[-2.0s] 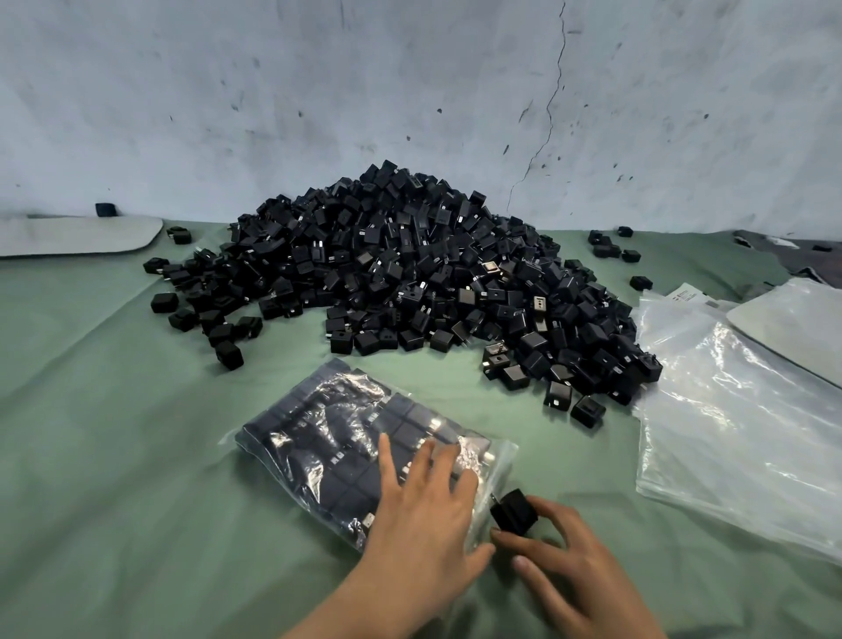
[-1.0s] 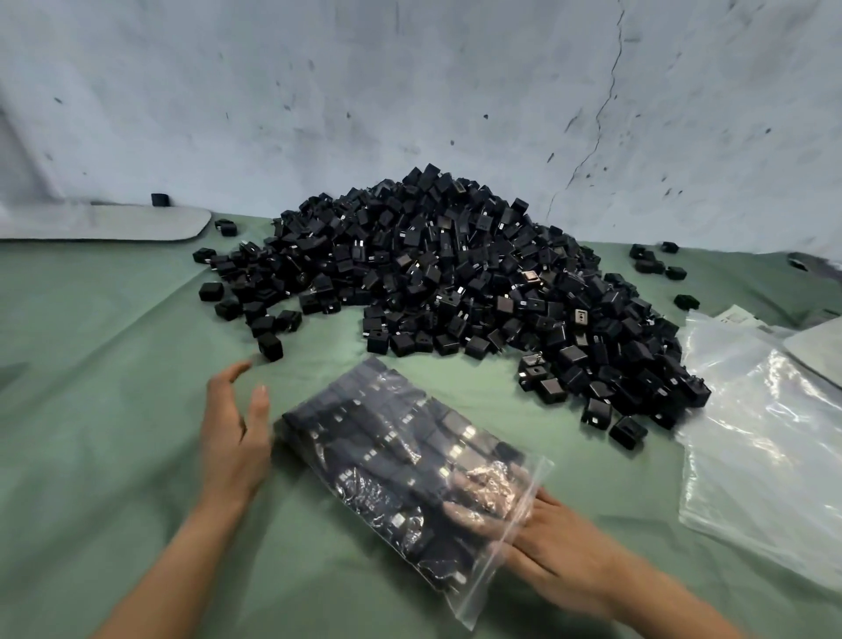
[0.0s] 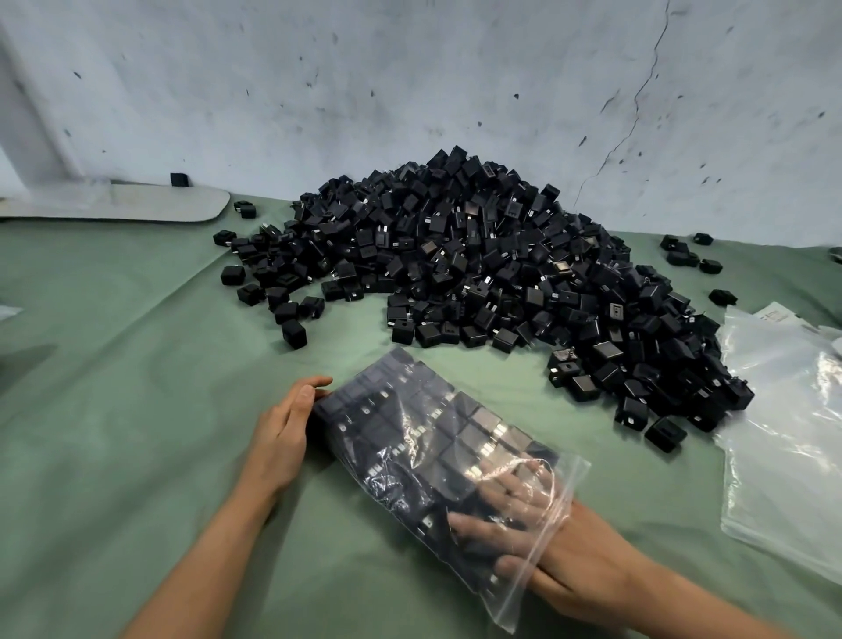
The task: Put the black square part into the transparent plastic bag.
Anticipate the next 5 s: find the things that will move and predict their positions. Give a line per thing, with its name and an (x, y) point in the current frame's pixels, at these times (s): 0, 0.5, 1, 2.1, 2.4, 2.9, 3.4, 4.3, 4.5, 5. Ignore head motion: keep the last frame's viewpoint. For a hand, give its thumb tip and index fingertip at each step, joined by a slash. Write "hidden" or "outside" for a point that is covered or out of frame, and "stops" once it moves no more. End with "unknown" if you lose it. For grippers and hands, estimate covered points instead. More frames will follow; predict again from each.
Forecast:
black square charger plug: (474, 503) (479, 489) (464, 490) (404, 461) (406, 447) hidden hidden hidden hidden hidden
black square charger plug: (633, 415) (633, 415) (633, 415) (633, 415) (633, 415) (633, 415) (633, 415) (634, 420) (625, 415) (613, 449)
left hand: (307, 388)/(335, 382) (306, 387)/(337, 386) (306, 388)/(339, 390) (310, 388)/(344, 390) (310, 387)/(344, 390) (312, 388)/(344, 391) (317, 389)/(344, 391) (345, 415)/(343, 393) stops
right hand: (495, 536)/(459, 494) (490, 546)/(459, 495) (485, 555)/(446, 498) (413, 508)/(376, 477) (410, 500)/(379, 462) (421, 486)/(390, 440) (393, 470)/(368, 430) (657, 437)/(626, 401) (620, 421)/(611, 396) (604, 437)/(598, 414)

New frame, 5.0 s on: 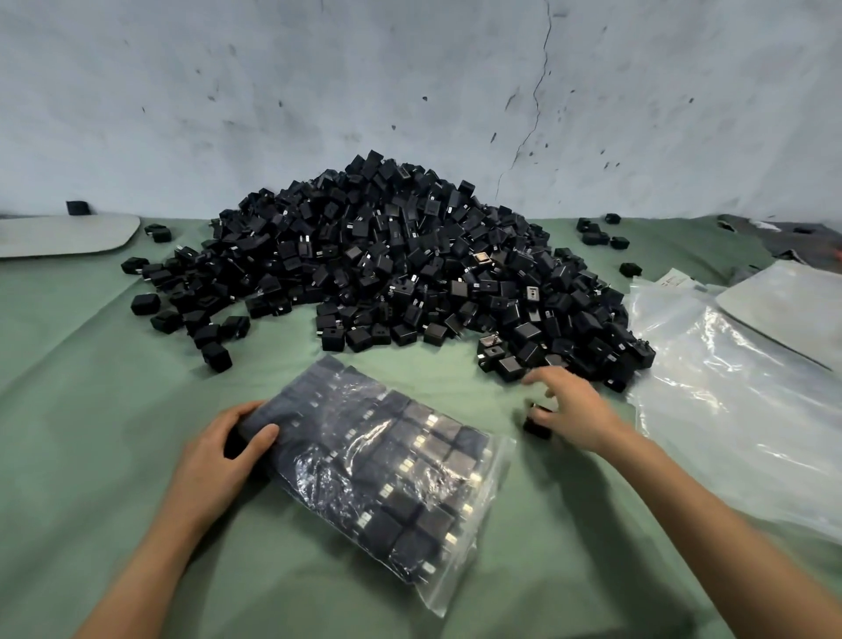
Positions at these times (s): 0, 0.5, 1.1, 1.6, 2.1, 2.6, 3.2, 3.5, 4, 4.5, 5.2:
black square charger plug: (538, 422) (541, 417) (555, 419) (494, 512) (495, 495) (465, 501) (377, 459) (336, 438) hidden hidden hidden
black square charger plug: (582, 400) (582, 400) (582, 400) (582, 400) (582, 400) (582, 400) (582, 400) (582, 400) (582, 400) (582, 400) (559, 408)
left hand: (274, 431)/(270, 410) (276, 431)/(271, 409) (277, 430)/(273, 411) (271, 429)/(271, 408) (272, 430)/(271, 409) (276, 429)/(272, 408) (273, 431)/(271, 410) (276, 428)/(271, 408) (271, 426)/(270, 405) (272, 427)/(264, 380) (292, 429)/(305, 397)
right hand: (529, 411)/(522, 391) (529, 438)/(521, 412) (543, 442)/(536, 416) (504, 543)/(470, 515) (505, 529)/(475, 498) (482, 580)/(448, 523) (396, 499)/(363, 471) (359, 480)/(325, 454) (340, 460)/(324, 422) (374, 481)/(355, 427) (559, 428)/(544, 406)

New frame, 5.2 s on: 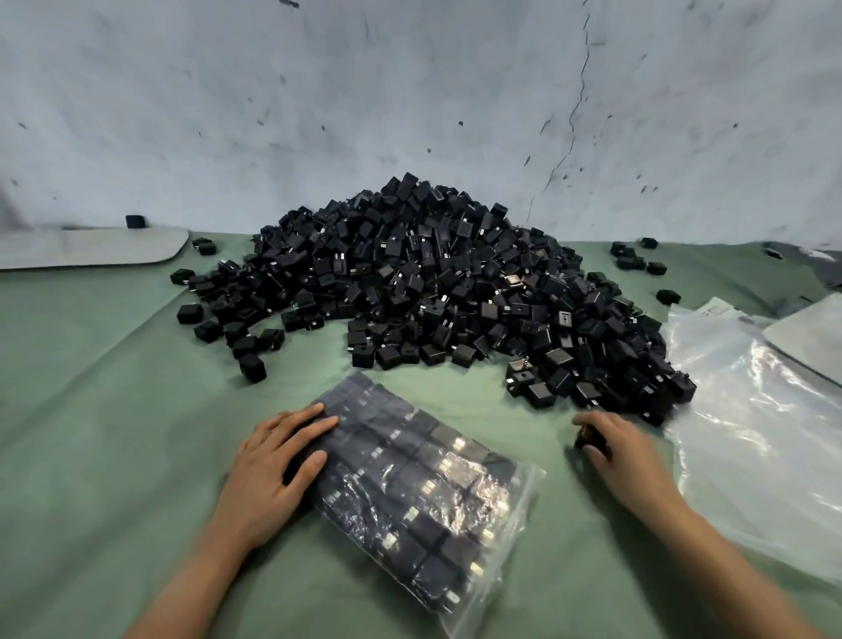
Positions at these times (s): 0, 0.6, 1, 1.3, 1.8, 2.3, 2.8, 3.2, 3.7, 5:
black square charger plug: (591, 439) (574, 455) (530, 540) (466, 502) (387, 435) hidden hidden hidden hidden hidden
black square charger plug: (520, 382) (520, 382) (520, 382) (520, 382) (520, 382) (520, 382) (520, 382) (520, 382) (521, 384) (535, 540)
left hand: (323, 445)/(335, 413) (320, 445)/(333, 411) (316, 442)/(334, 412) (315, 441)/(333, 412) (317, 446)/(334, 413) (328, 455)/(345, 419) (328, 457)/(345, 421) (342, 462)/(353, 424) (342, 466)/(354, 426) (330, 448)/(343, 416)
right hand: (591, 460)/(574, 436) (577, 493)/(556, 464) (544, 576)/(515, 569) (467, 549)/(440, 513) (386, 473)/(369, 441) (373, 461)/(372, 435) (376, 471)/(368, 429) (558, 482)/(551, 492) (525, 390)/(516, 368) (542, 569)/(517, 567)

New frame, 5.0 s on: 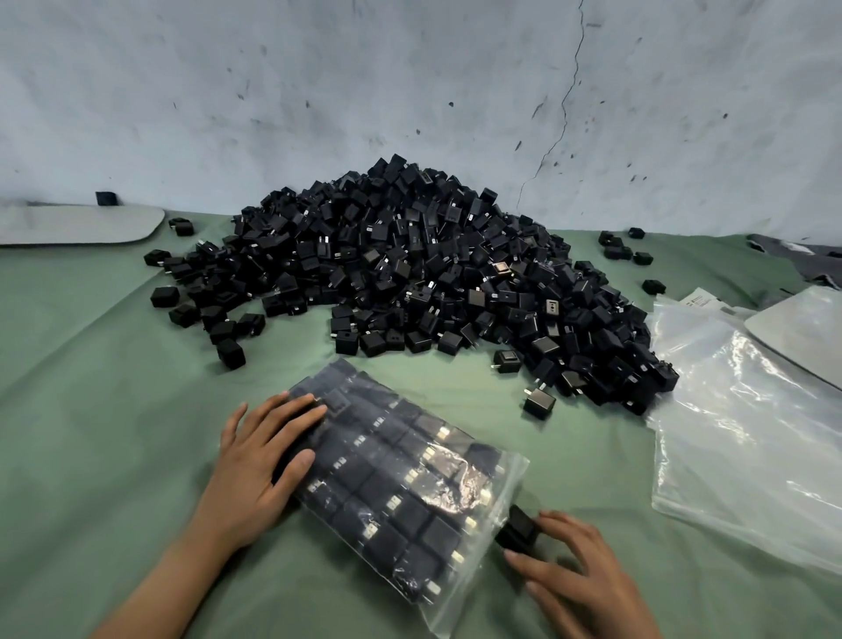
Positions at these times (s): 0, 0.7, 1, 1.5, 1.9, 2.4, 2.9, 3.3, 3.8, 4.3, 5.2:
clear zip bag of black chargers: (395, 484) (391, 479) (388, 479) (387, 478) (386, 477) (387, 477) (388, 477) (387, 478) (386, 478) (385, 477) (365, 485)
black square charger plug: (518, 530) (412, 450) (389, 418) (378, 414) (373, 408) (368, 409) hidden hidden hidden hidden hidden
black square charger plug: (538, 403) (538, 403) (538, 403) (538, 403) (538, 403) (538, 403) (538, 403) (538, 403) (538, 403) (538, 403) (478, 498)
left hand: (310, 438)/(324, 404) (300, 436)/(312, 399) (335, 408)/(317, 376) (353, 404)/(341, 382) (346, 398)/(333, 375) (349, 404)/(322, 347) (347, 401)/(314, 350) (322, 370)/(321, 346) (350, 394)/(363, 361) (381, 427)/(376, 378) (489, 503)/(497, 425)
right hand: (524, 559)/(499, 557) (398, 524)/(389, 451) (369, 481)/(369, 415) (363, 469)/(358, 414) (357, 455)/(358, 405) (364, 473)/(360, 414) (356, 428)/(369, 385) (348, 453)/(347, 405) (369, 476)/(360, 425) (574, 445)/(561, 436) (465, 447)/(479, 477)

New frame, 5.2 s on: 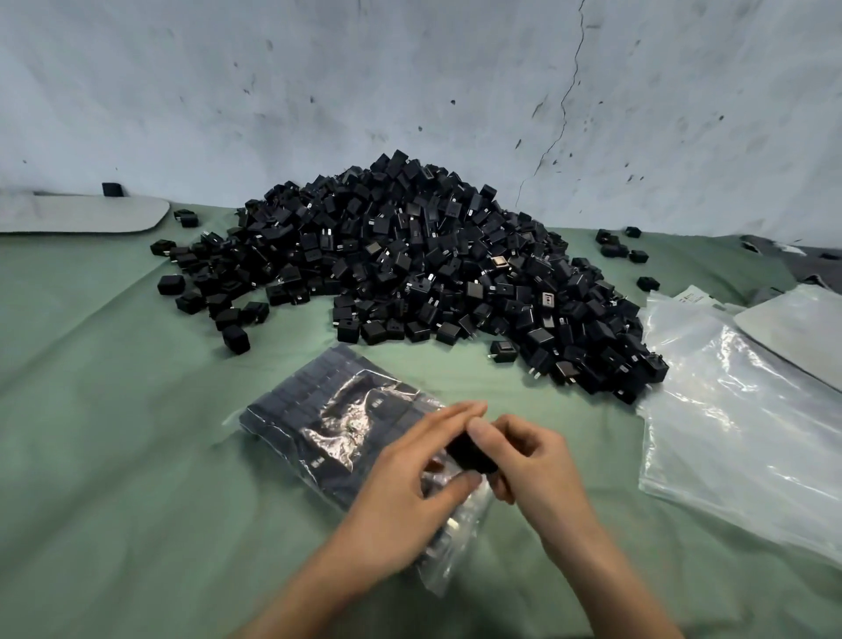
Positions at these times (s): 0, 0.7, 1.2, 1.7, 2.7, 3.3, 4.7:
clear zip bag of black chargers: (366, 455) (366, 455) (371, 452) (377, 451) (386, 458) (391, 457) (395, 458)
black square charger plug: (471, 452) (442, 452) (523, 474) (477, 474) (388, 475) (348, 446) hidden
left hand: (483, 474)/(491, 400) (453, 466)/(452, 408) (485, 513)/(469, 483) (492, 516)/(480, 498) (259, 390)/(270, 369) (261, 395)/(284, 386) (269, 398)/(281, 384)
right hand: (461, 421)/(473, 452) (465, 486)/(441, 482) (543, 511)/(518, 495) (443, 550)/(422, 519) (416, 513)/(378, 486) (364, 478)/(333, 447) (364, 474)/(336, 441)

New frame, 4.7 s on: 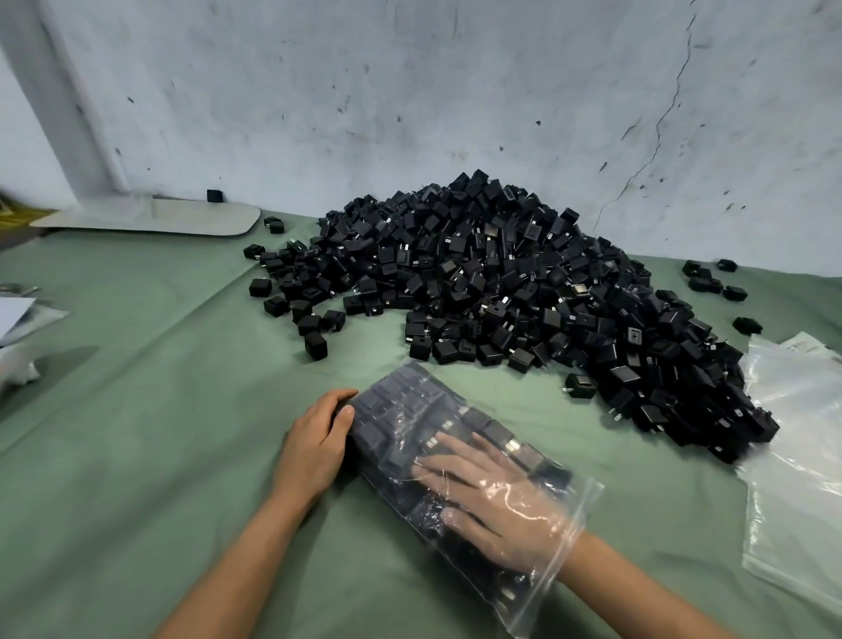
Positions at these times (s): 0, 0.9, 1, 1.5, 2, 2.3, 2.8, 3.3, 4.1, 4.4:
black square charger plug: (580, 386) (580, 386) (580, 386) (580, 386) (580, 386) (580, 386) (580, 386) (579, 386) (592, 412) (595, 425)
left hand: (347, 409)/(357, 395) (347, 403)/(362, 396) (346, 403)/(362, 395) (346, 402)/(362, 393) (345, 400)/(361, 393) (344, 401)/(361, 393) (337, 397)/(358, 391) stops
right hand: (440, 502)/(410, 461) (426, 480)/(407, 436) (416, 475)/(400, 434) (425, 459)/(411, 419) (429, 445)/(423, 408) (442, 459)/(430, 414) (646, 473)/(633, 465) (571, 391)/(572, 371) (598, 434)/(589, 416) (611, 439)/(604, 431)

